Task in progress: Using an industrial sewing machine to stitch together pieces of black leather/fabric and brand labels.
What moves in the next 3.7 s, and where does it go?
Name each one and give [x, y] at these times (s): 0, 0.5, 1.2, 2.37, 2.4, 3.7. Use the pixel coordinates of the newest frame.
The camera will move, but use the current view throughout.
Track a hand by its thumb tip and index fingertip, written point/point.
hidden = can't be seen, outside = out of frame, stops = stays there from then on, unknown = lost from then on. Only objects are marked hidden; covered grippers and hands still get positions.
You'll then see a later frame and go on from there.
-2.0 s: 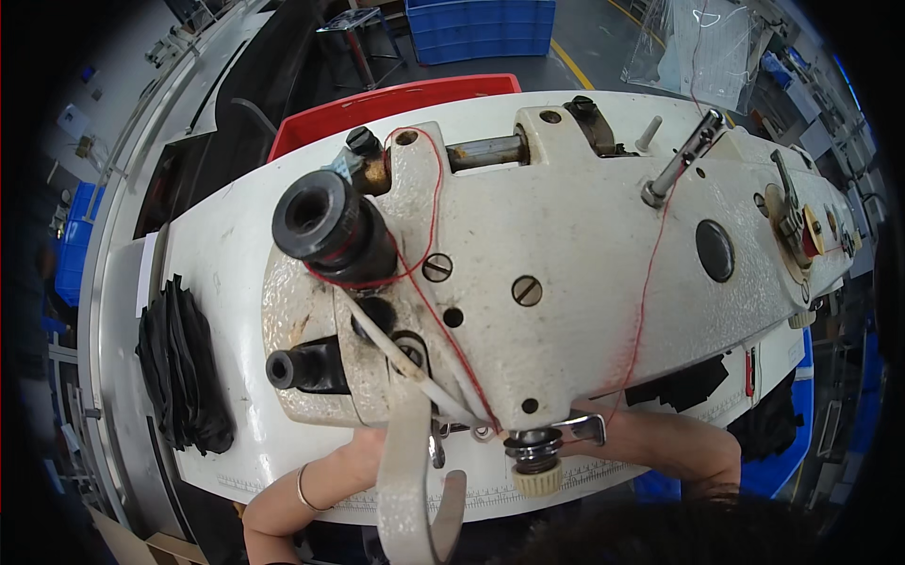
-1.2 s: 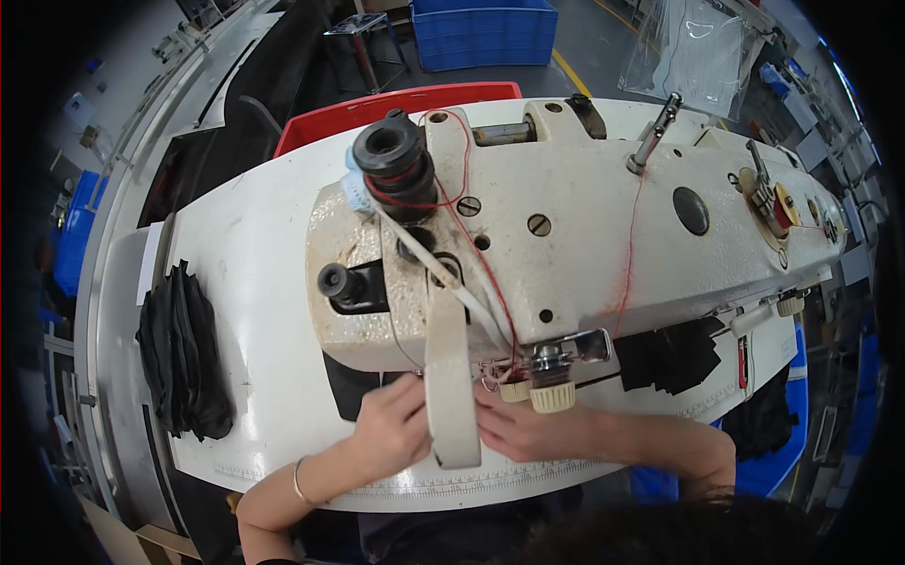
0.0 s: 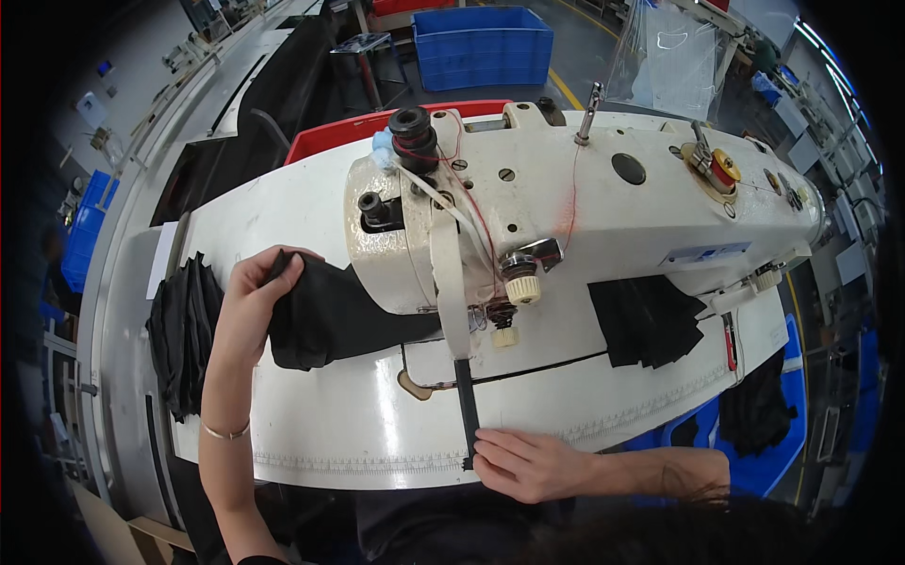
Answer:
black fabric piece with grey patch: [339, 314] [397, 401] [377, 406] hidden hidden hidden
left hand: [296, 265]/[312, 269] [455, 482]/[461, 470] [448, 477]/[464, 460] [433, 417]/[442, 386] [434, 418]/[442, 386] [440, 410]/[442, 381]
right hand: [496, 467]/[486, 458] [503, 482]/[489, 467] [514, 479]/[494, 456] [504, 389]/[504, 382] [504, 388]/[504, 381] [504, 377]/[498, 367]

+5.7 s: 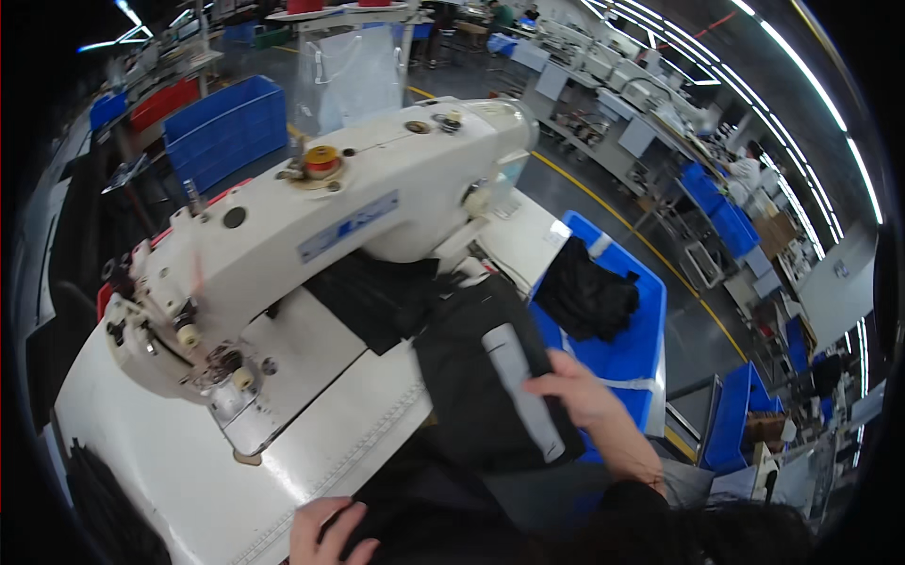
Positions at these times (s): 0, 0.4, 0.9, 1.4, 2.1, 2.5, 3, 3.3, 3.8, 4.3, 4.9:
black fabric piece with grey patch: [492, 374] [512, 375] hidden hidden hidden hidden hidden hidden hidden hidden hidden
black fabric piece with grey patch and brand label: hidden hidden hidden [104, 527] [88, 510] hidden [215, 487] [216, 490] [202, 479] [181, 504] [235, 460]
left hand: [342, 505]/[353, 508] [295, 470]/[299, 462] [254, 519]/[258, 528] outside/[130, 560] [140, 552]/[109, 532] [117, 543]/[115, 541] [271, 501]/[250, 478] [222, 478]/[199, 456] [207, 428]/[195, 423] [142, 437]/[134, 423] [226, 384]/[220, 361]
right hand: [518, 393]/[502, 363] [529, 407]/[524, 376] [533, 372]/[532, 365] [220, 530]/[192, 522] [74, 469]/[76, 474] unknown

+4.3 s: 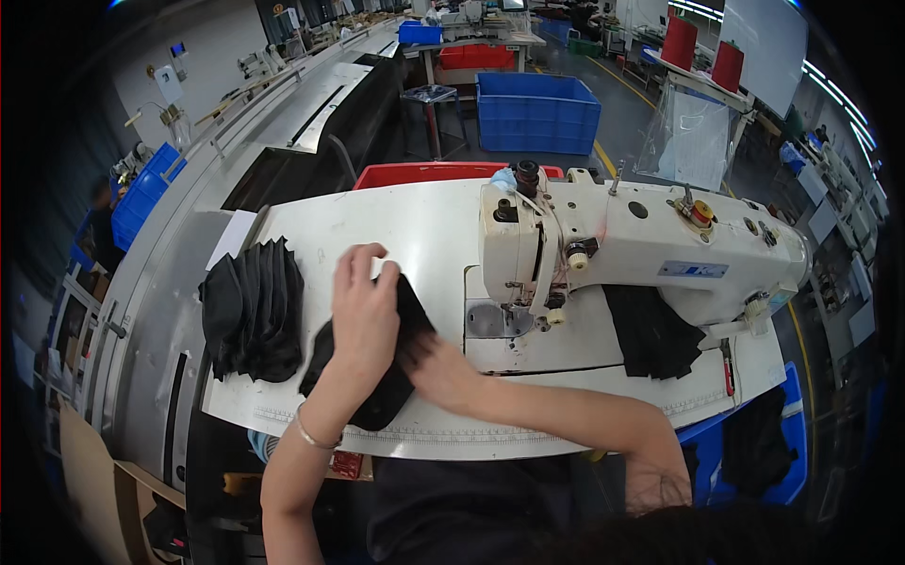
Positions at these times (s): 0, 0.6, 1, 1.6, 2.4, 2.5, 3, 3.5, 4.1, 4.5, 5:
black fabric piece with grey patch and brand label: [379, 356] [456, 364] [445, 365] [462, 337] [462, 337] [462, 337] [462, 337] [462, 337] [438, 297] [418, 319] [396, 311]
black fabric strip: hidden hidden hidden hidden [532, 439] [526, 446] [520, 449] [504, 481] [525, 402] [512, 471] hidden
left hand: [394, 289]/[398, 274] [484, 309]/[493, 289] [472, 304]/[478, 286] [400, 278]/[406, 275] [514, 440]/[522, 418] [506, 448]/[513, 432] [360, 429]/[366, 422] [484, 498]/[490, 488] [463, 369]/[468, 343] [481, 377]/[497, 356] [470, 381]/[492, 359]
right hand: [422, 384]/[406, 359] [501, 422]/[484, 398] [499, 422]/[489, 404] [605, 299]/[599, 276] [528, 457]/[535, 433] [528, 455]/[536, 431] [670, 435]/[660, 429] [516, 500]/[508, 472] [540, 413]/[519, 381] [532, 388]/[535, 383] [520, 406]/[527, 401]

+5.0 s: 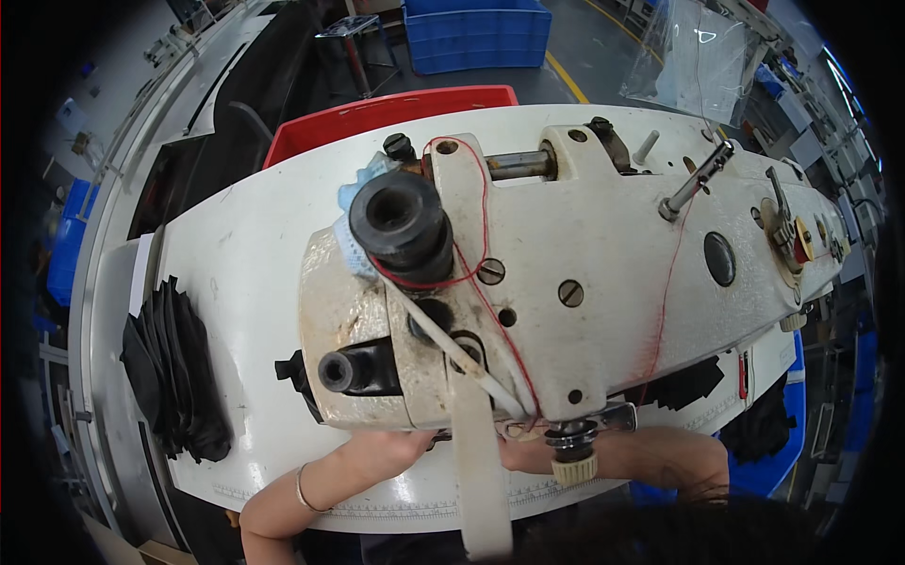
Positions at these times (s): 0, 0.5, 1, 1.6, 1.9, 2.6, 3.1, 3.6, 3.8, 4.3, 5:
black fabric piece with grey patch and brand label: [300, 381] [301, 383] [302, 386] [324, 409] [322, 379] [323, 377] [340, 389] [326, 411] [346, 432] [344, 434] [398, 445]
black fabric strip: hidden hidden hidden [474, 467] [475, 468] [477, 467] [474, 475] [479, 489] [484, 496] [482, 484] [480, 464]
left hand: [424, 426]/[445, 399] [421, 434]/[442, 411] [423, 431]/[441, 408] [438, 445]/[455, 416] [435, 419]/[452, 394] [427, 426]/[444, 392] [414, 424]/[419, 408] [419, 439]/[432, 407] [437, 447]/[443, 434] [435, 456]/[450, 429] [441, 539]/[441, 527]
right hand: [493, 434]/[499, 430] [482, 444]/[490, 438] [492, 438]/[489, 434] [494, 446]/[488, 439] [484, 430]/[467, 411] [509, 414]/[500, 403] [496, 431]/[474, 419] [501, 441]/[481, 425] [500, 450]/[489, 435] [499, 447]/[500, 437] [495, 514]/[474, 484]

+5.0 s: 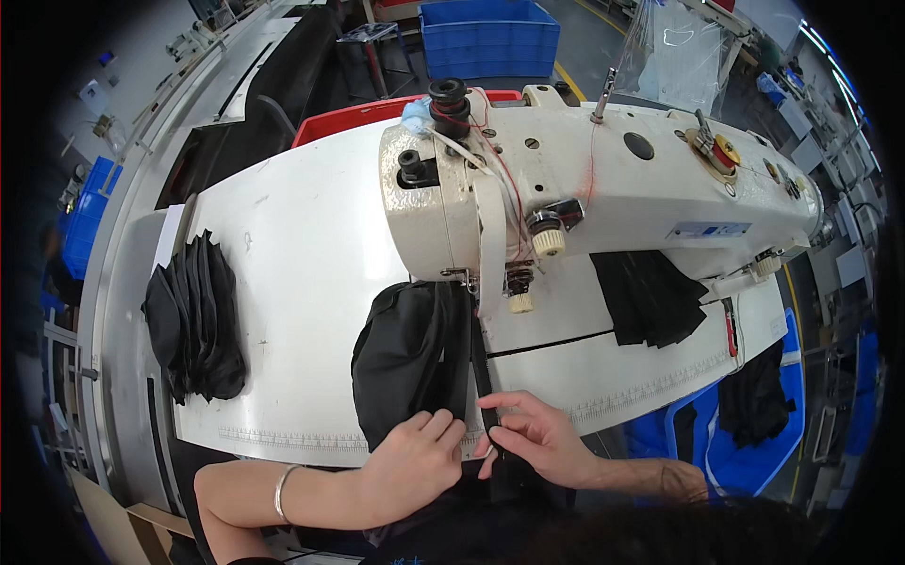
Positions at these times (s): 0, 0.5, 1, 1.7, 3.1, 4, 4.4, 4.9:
black fabric piece with grey patch and brand label: [410, 360] [401, 343] [358, 303] [416, 368] [398, 375] hidden hidden hidden
black fabric strip: [484, 388] [481, 378] [478, 378] [480, 386] hidden [521, 440] [523, 413] [524, 410]
left hand: [443, 474]/[443, 462] [412, 433]/[422, 409] [316, 261]/[329, 266] [448, 462]/[467, 440] [445, 418]/[461, 393] [428, 370]/[449, 345] [431, 368]/[453, 339] [431, 357]/[455, 334]
right hand: [497, 439]/[478, 411] [497, 470]/[476, 442] [511, 465]/[497, 444] [508, 479]/[497, 456] [498, 429]/[485, 399] [508, 387]/[506, 383] [506, 371]/[507, 347] [485, 374]/[490, 346]

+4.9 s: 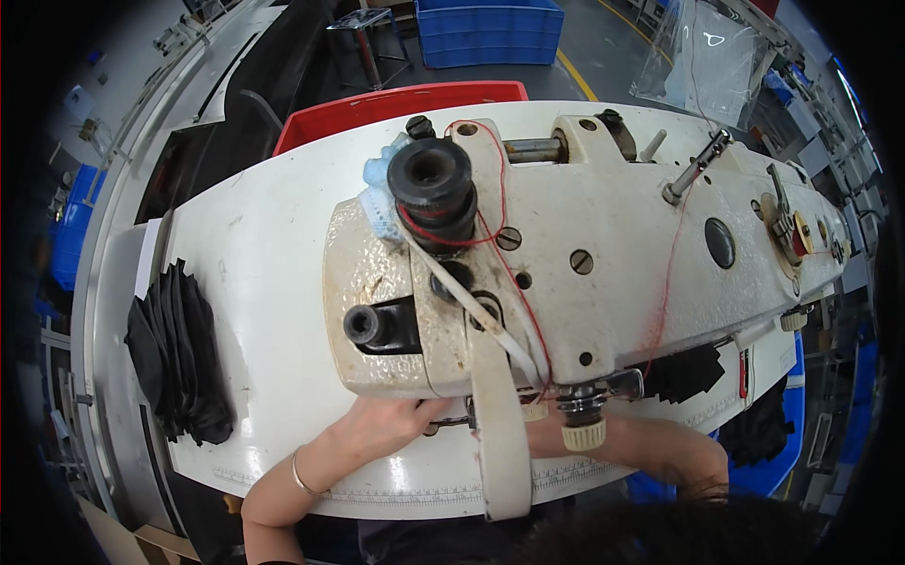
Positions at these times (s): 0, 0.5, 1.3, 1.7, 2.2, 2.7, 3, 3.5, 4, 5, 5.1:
black fabric piece with grey patch and brand label: hidden [339, 280] [349, 447] [314, 450] [291, 398] [296, 406] [296, 399] [308, 339] [301, 343] [314, 375] [326, 385]
black fabric strip: [525, 465] [526, 458] [538, 502] [532, 499] [395, 446] [466, 461] [449, 461] [468, 451] [467, 462] [486, 486] [486, 486]
left hand: [426, 407]/[451, 384] [424, 385]/[432, 370] [386, 433]/[387, 425] [379, 461]/[365, 457] [362, 434]/[356, 407] [419, 411]/[416, 388] [413, 402]/[415, 381] [453, 309]/[465, 279] [403, 355]/[416, 317] [270, 347]/[262, 324] [300, 332]/[288, 307]
right hand: [485, 423]/[490, 394] [493, 391]/[496, 380] [441, 463]/[451, 454] [438, 464]/[458, 463] [396, 368]/[398, 351] [442, 416]/[435, 410] [468, 463]/[445, 456] [499, 408]/[480, 395] [503, 431]/[476, 415] [395, 402]/[396, 386] [398, 415]/[394, 403]

